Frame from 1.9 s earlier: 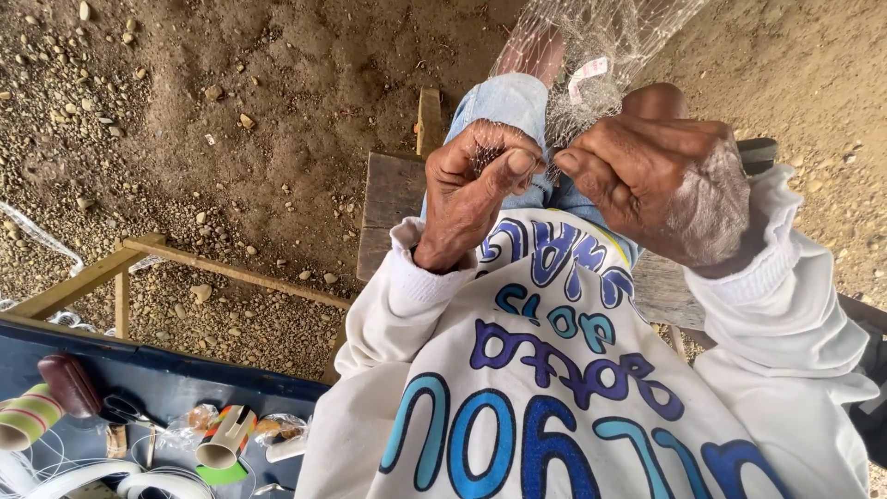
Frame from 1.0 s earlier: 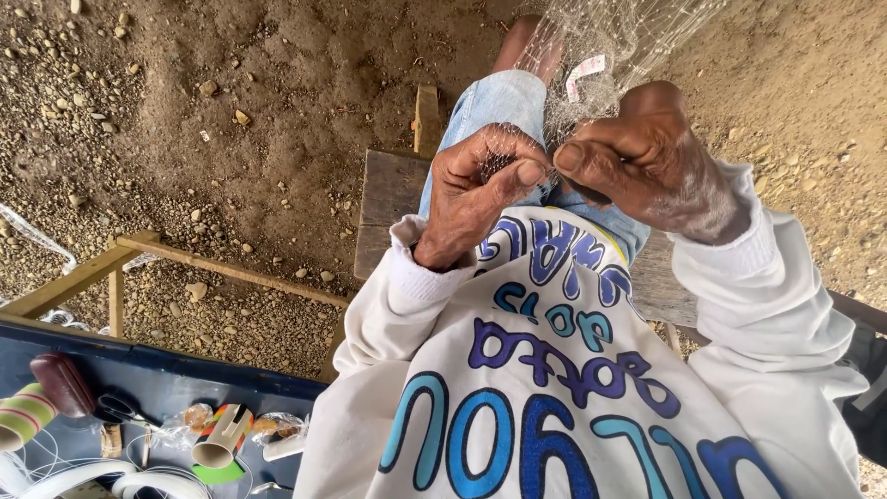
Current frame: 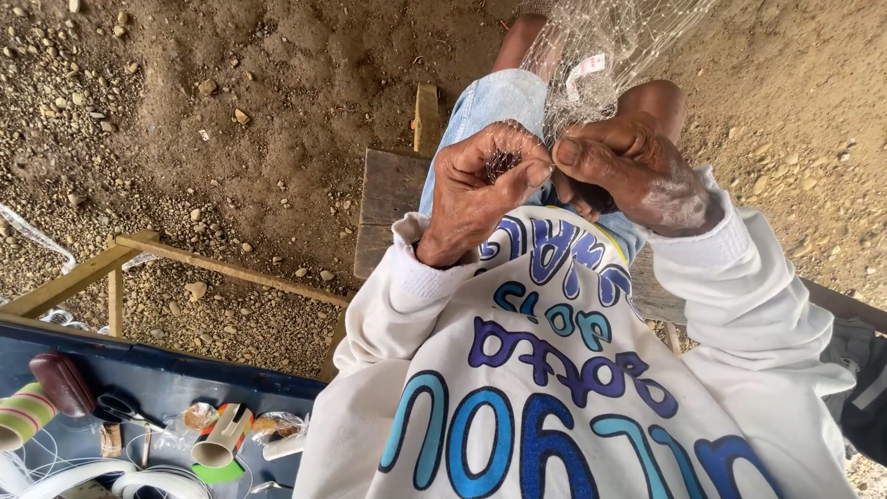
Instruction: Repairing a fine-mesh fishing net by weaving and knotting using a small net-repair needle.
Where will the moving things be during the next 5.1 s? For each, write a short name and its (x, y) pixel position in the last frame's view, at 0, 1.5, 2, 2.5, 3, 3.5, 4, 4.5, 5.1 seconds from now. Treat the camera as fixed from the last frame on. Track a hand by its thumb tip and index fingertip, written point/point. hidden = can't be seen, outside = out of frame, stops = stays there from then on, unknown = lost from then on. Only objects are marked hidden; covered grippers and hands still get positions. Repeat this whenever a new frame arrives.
fine-mesh fishing net: (593, 62) (598, 58) (595, 60) (590, 62) (591, 63) (590, 62) (581, 54) (618, 49) (659, 47)
black-handled knife: hidden (664, 149) (658, 148) (651, 148) hidden hidden hidden (658, 140) (652, 188)
left hand: (547, 165)/(543, 164) (542, 159)/(541, 160) (554, 173)/(555, 165) (551, 168)/(550, 164) (551, 173)/(544, 172) (553, 171)/(550, 169) (527, 140)/(532, 142) (562, 145)/(568, 151) (533, 104)/(589, 68)
right hand: (574, 150)/(565, 169) (568, 152)/(592, 165) (571, 155)/(573, 163) (567, 145)/(587, 171) (576, 158)/(572, 152) (670, 192)/(583, 136) (688, 168)/(647, 158) (653, 113)/(676, 76) (644, 148)/(661, 154)

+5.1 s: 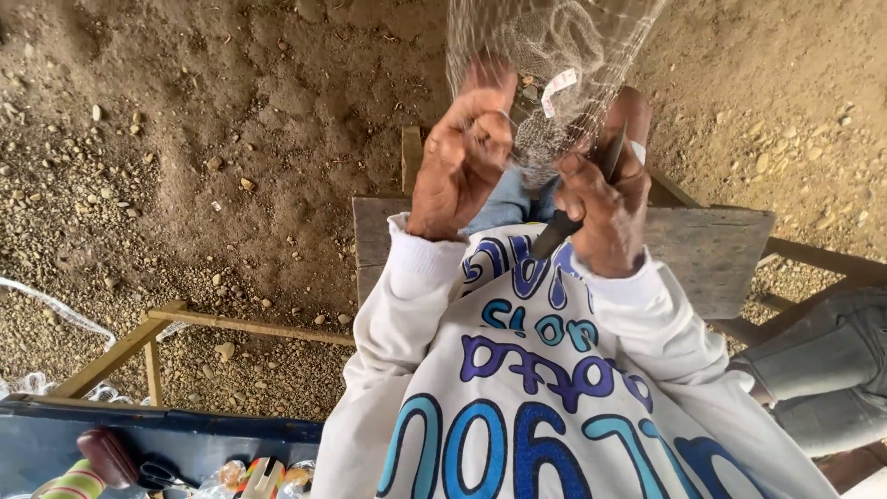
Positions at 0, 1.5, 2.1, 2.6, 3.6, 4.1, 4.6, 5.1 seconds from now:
fine-mesh fishing net: (552, 76) (525, 95) (498, 105) (489, 108) stops
black-handled knife: (582, 197) (575, 202) (568, 311) (577, 189) (546, 180) (555, 177) (565, 174) (575, 171)
left hand: (450, 144)/(499, 103) (451, 144)/(465, 143) (466, 190)/(475, 176) (449, 195)/(457, 189) (458, 200)/(462, 201) (462, 203)/(467, 201) (465, 201)/(471, 199) (437, 189)/(449, 191)
right hand: (567, 162)/(583, 165) (560, 173)/(564, 158) (584, 266)/(543, 270) (511, 195)/(511, 190) (478, 187)/(493, 201) (482, 184)/(500, 214) (474, 184)/(495, 223) (501, 189)/(522, 183)

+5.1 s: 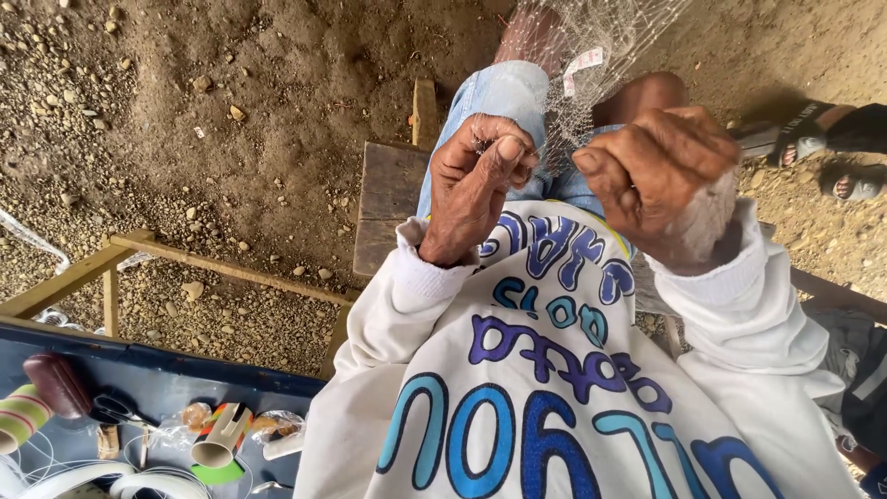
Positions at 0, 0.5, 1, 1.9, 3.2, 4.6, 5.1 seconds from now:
left hand: (510, 144)/(518, 149) (519, 147)/(529, 150) (540, 164)/(539, 155) (549, 173)/(546, 162) (534, 154)/(532, 160) (553, 171)/(552, 162) (548, 176)/(546, 172)
right hand: (586, 156)/(599, 154) (569, 131)/(578, 146) (562, 141)/(588, 161) (565, 142)/(572, 195) (563, 129)/(581, 145) (569, 154)/(581, 184) (563, 144)/(560, 188)

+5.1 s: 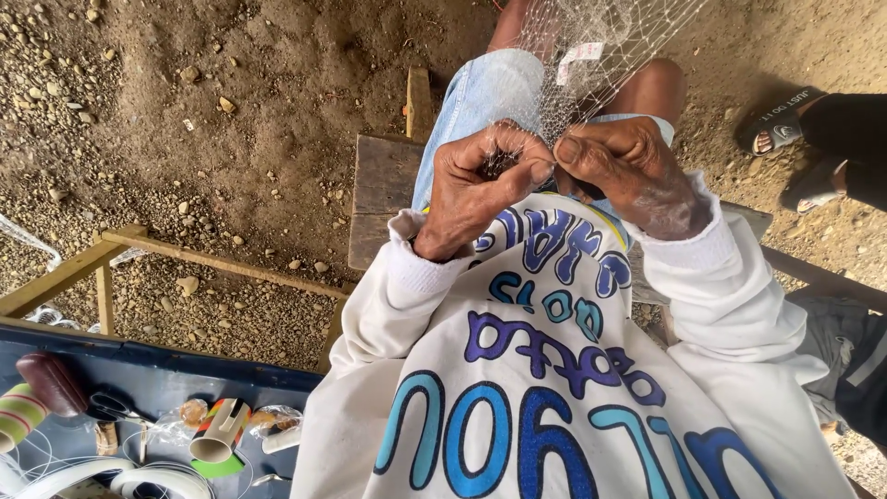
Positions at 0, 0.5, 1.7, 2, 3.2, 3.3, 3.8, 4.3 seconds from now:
fine-mesh fishing net: (588, 55) (589, 53) (590, 52) (589, 53) (550, 45) (585, 45) (572, 41) (542, 35)
black-handled knife: hidden (666, 143) hidden hidden (640, 149) (634, 150) (673, 144) (676, 132)
left hand: (544, 171)/(542, 167) (529, 144)/(533, 144) (552, 168)/(551, 150) (549, 166)/(547, 155) (494, 130)/(503, 121) (499, 128)/(509, 112) (502, 125)/(508, 129) (468, 124)/(474, 118)
right hand: (559, 138)/(556, 183) (595, 150)/(594, 149) (565, 145)/(583, 161) (562, 172)/(594, 179) (620, 166)/(602, 155) (604, 152)/(603, 149) (574, 134)/(578, 144) (607, 119)/(607, 138)

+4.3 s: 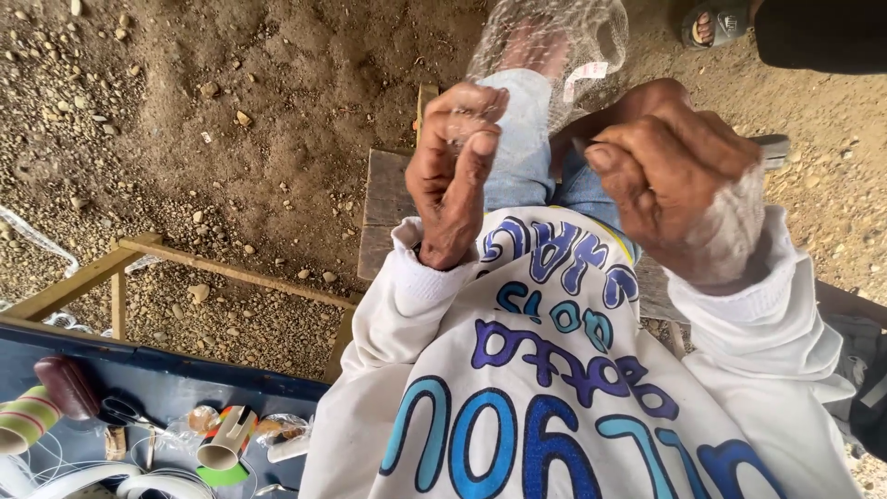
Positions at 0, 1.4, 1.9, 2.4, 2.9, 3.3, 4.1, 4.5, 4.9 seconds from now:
fine-mesh fishing net: (552, 58) (568, 63) (572, 65) (574, 66) (589, 67) (609, 67) (632, 82) (643, 89) (654, 97)
black-handled knife: (679, 150) (650, 153) (663, 155) (660, 156) (639, 151) (637, 160) (666, 176) (676, 177) (688, 178)
left hand: (481, 139)/(486, 133) (488, 139)/(500, 142) (493, 136)/(505, 140) (495, 135)/(508, 142) (513, 139)/(526, 138) (534, 138)/(543, 133) (574, 157)/(574, 126) (557, 148)/(559, 150) (583, 170)/(578, 160)
right hand: (613, 136)/(613, 154) (558, 140)/(579, 167) (581, 143)/(588, 151) (581, 149)/(589, 150) (631, 122)/(636, 94) (610, 145)/(648, 120) (673, 154)/(670, 164) (677, 154)/(675, 151) (681, 157)/(678, 161)

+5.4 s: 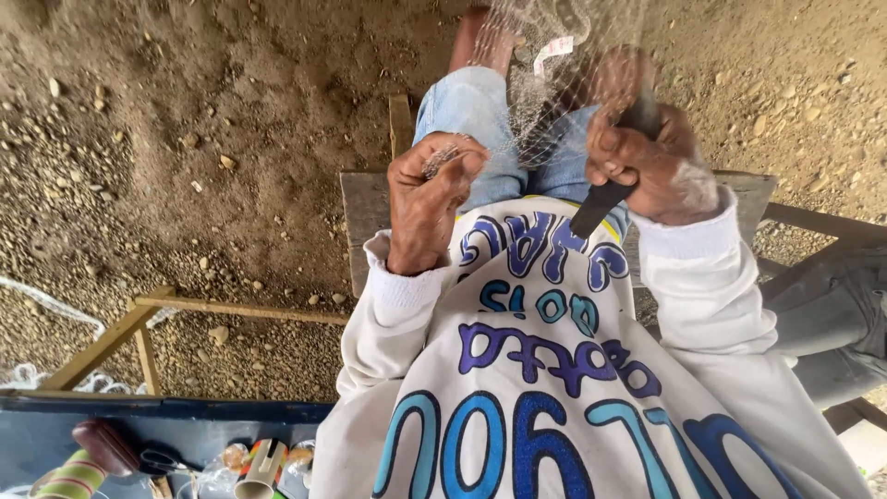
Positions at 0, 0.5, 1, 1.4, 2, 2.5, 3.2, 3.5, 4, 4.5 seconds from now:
fine-mesh fishing net: (554, 76) (542, 58) (569, 29) (607, 16) outside outside outside outside outside outside
black-handled knife: (618, 169) (572, 207) (578, 201) (586, 203) (619, 188) (629, 184) (625, 188) (620, 191) (609, 191) (607, 187)
left hand: (476, 159)/(481, 155) (465, 134)/(466, 131) (485, 125)/(491, 118) (529, 77)/(566, 55) outside outside outside outside (604, 32)/(603, 14) (605, 25)/(615, 12)
right hand: (601, 141)/(615, 156) (566, 159)/(568, 167) (566, 166)/(562, 168) (568, 169)/(564, 163) (603, 155)/(602, 159) (609, 146)/(603, 155) (600, 153)/(595, 162) (593, 158)/(589, 169) (575, 165)/(576, 174) (578, 160)/(575, 160)

